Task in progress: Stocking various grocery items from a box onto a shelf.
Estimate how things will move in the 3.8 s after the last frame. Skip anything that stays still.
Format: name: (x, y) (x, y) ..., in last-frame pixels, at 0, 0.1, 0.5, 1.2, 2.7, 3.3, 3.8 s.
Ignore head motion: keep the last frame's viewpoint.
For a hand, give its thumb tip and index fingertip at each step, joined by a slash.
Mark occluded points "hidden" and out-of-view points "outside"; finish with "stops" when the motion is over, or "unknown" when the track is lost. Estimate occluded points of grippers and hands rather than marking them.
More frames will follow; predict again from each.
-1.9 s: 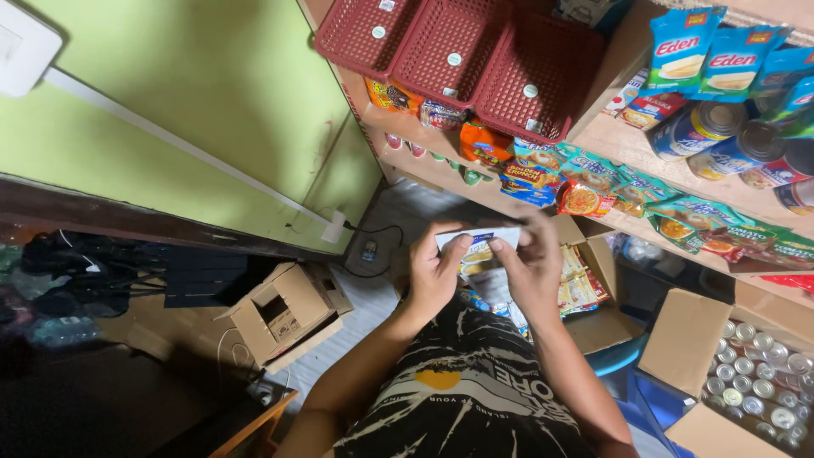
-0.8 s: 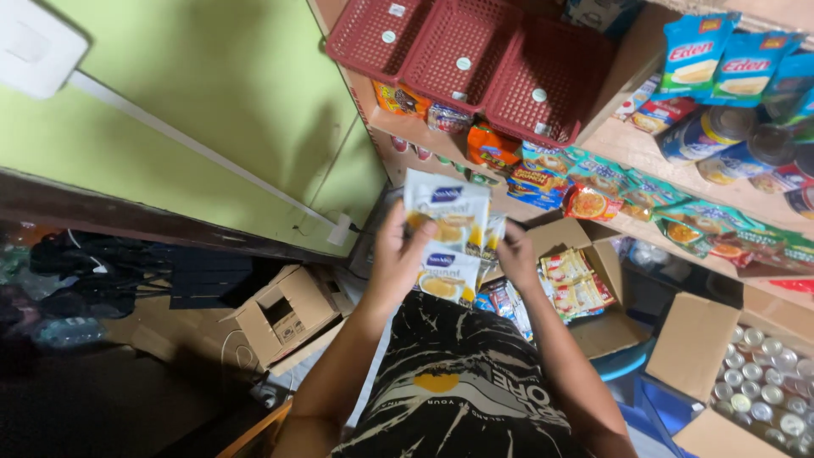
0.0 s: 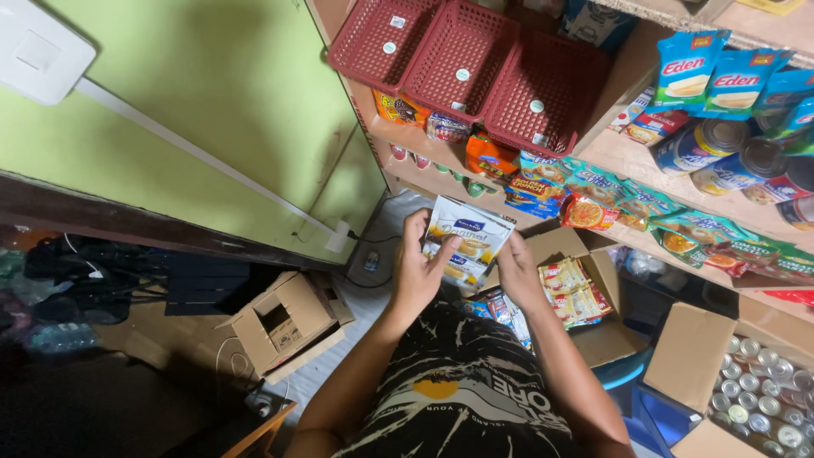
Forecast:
white and yellow coffee sachet strip: (467, 242) (470, 244) (465, 240) (471, 259) (439, 162) outside outside
left hand: (457, 237)/(437, 215) (459, 238)/(432, 214) (459, 238)/(448, 220) (456, 251)/(454, 236) (454, 201)/(418, 134) outside outside
right hand: (496, 238)/(483, 227) (501, 240)/(486, 228) (513, 238)/(494, 222) (524, 240)/(495, 232) (469, 173)/(452, 154) (469, 153)/(450, 132) (464, 160)/(441, 149)

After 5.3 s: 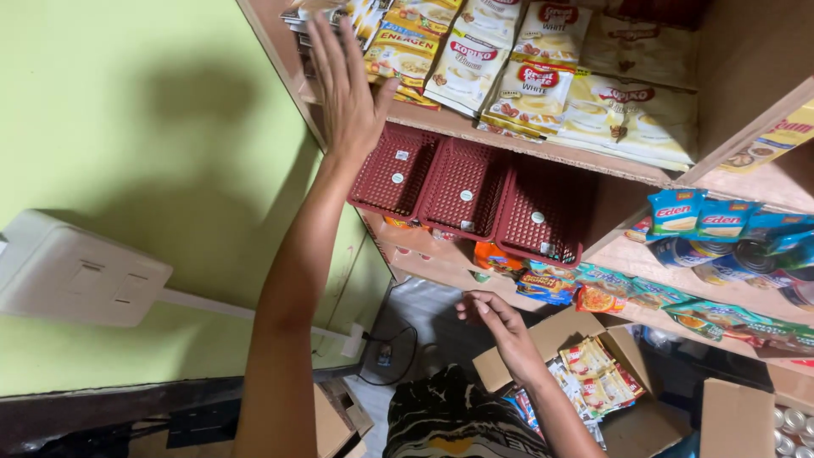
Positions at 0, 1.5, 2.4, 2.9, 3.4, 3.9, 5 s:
white and yellow coffee sachet strip: hidden (565, 364) (565, 364) (561, 364) (551, 370) (621, 409) outside
left hand: (395, 78)/(335, 23) (527, 361)/(528, 351) (534, 371)/(535, 366) (524, 376)/(524, 370) (524, 383)/(523, 379) (528, 388)/(520, 390) (638, 447)/(635, 455)
right hand: (481, 306)/(464, 300) (525, 373)/(519, 369) (545, 384)/(553, 388) (536, 384)/(553, 393) (524, 377)/(534, 387) (561, 419)/(567, 415) outside

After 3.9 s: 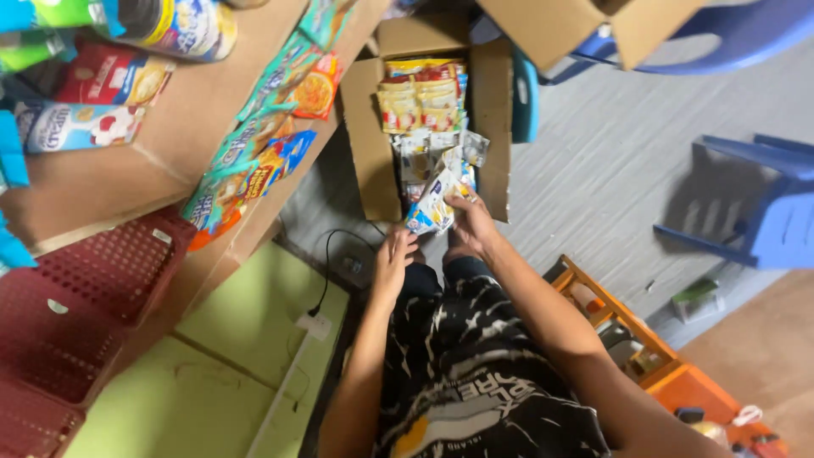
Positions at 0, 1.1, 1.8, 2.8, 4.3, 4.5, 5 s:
white and yellow coffee sachet strip: (438, 201) outside outside outside outside outside outside
left hand: (404, 236)/(408, 232) (460, 302)/(472, 288) (399, 394)/(362, 351) outside (367, 435)/(330, 429) (377, 433)/(344, 418) (371, 415)/(344, 417)
right hand: (449, 198)/(449, 178) (486, 302)/(490, 288) (439, 345)/(443, 346) (385, 394)/(348, 360) (377, 395)/(348, 393) (396, 425)/(357, 422) outside/(347, 449)

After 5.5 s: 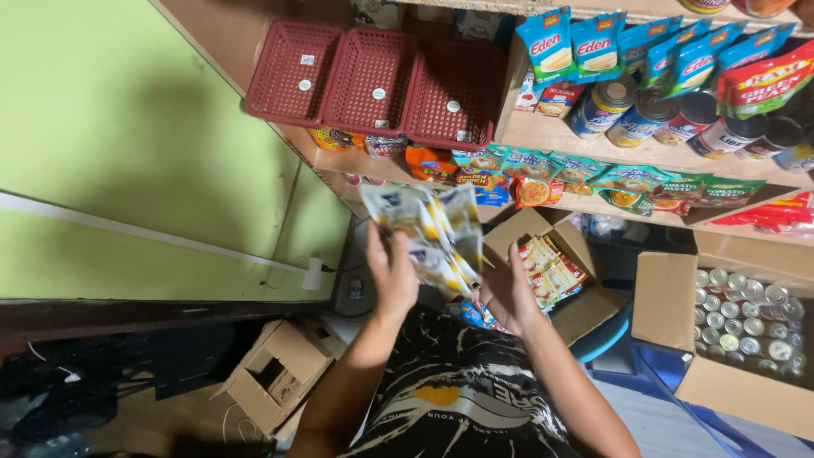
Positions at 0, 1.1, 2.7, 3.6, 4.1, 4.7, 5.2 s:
white and yellow coffee sachet strip: (426, 235) (426, 205) outside outside outside hidden hidden
left hand: (399, 232)/(392, 212) (427, 234)/(389, 206) outside outside outside (432, 214)/(435, 204) (473, 246)/(471, 244)
right hand: (510, 245)/(472, 242) (438, 216)/(443, 194) (390, 170)/(375, 170) (386, 178)/(373, 179) (402, 180)/(391, 181) (443, 235)/(442, 234) (499, 295)/(503, 295)

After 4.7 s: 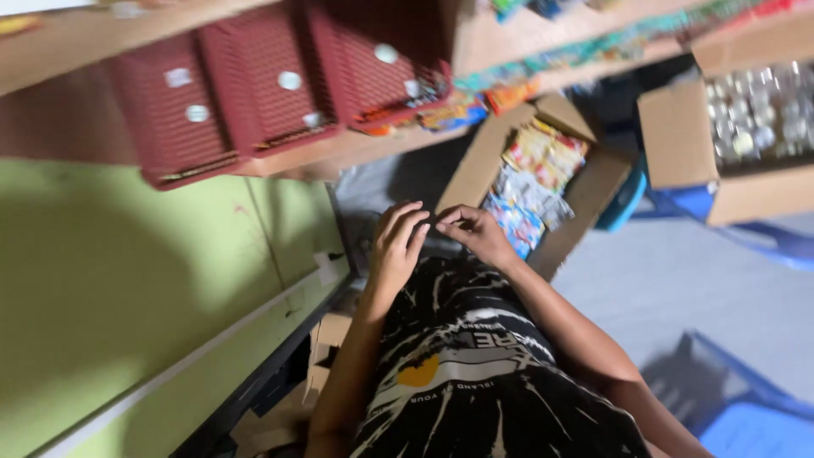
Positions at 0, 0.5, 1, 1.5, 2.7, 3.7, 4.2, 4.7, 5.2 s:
white and yellow coffee sachet strip: (530, 200) (530, 200) (521, 186) (527, 181) (532, 225) (530, 262) (484, 225) (413, 214) (504, 258)
left hand: (426, 227)/(424, 213) (481, 226)/(478, 222) (512, 226)/(512, 217) (503, 237)/(501, 228) (528, 247)/(531, 236) (522, 266)/(519, 258) (494, 246)/(474, 230) (416, 232)/(386, 224) (473, 266)/(496, 261)
right hand: (443, 227)/(441, 224) (516, 226)/(520, 224) (540, 218)/(551, 208) (549, 209)/(546, 206) (581, 214)/(564, 222) (549, 267)/(579, 257) (556, 237)/(562, 201) (497, 247)/(490, 239) (533, 256)/(513, 238)

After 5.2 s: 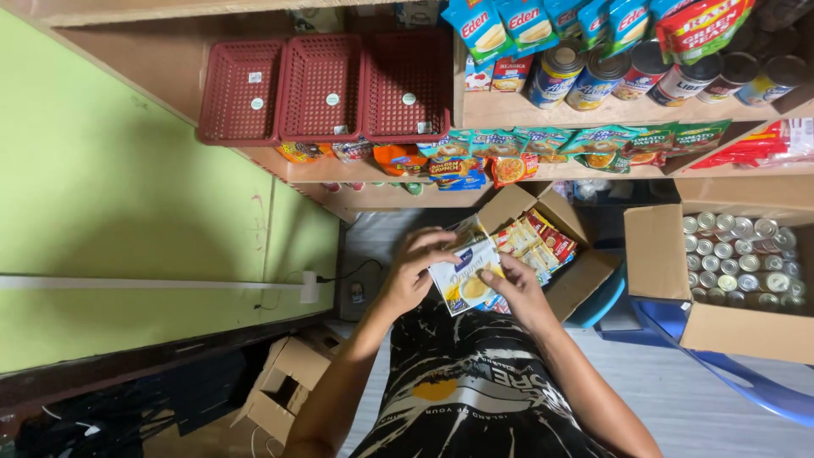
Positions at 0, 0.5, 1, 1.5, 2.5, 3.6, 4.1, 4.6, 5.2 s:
white and yellow coffee sachet strip: (467, 270) (452, 257) (447, 258) (453, 254) (460, 233) (457, 258) (458, 244) (446, 247) (461, 249)
left hand: (438, 264)/(456, 257) (440, 245)/(442, 226) (443, 254)/(434, 223) (445, 260)/(428, 231) (458, 254)/(448, 238) (450, 261)/(446, 246) (447, 259)/(420, 234) (436, 249)/(428, 242) (454, 262)/(443, 243)
right hand: (491, 274)/(479, 261) (466, 307)/(470, 283) (479, 274)/(492, 254) (469, 269)/(471, 240) (472, 257)/(501, 212) (512, 226)/(469, 226) (463, 269)/(466, 248) (469, 265)/(488, 244) (486, 252)/(493, 235)

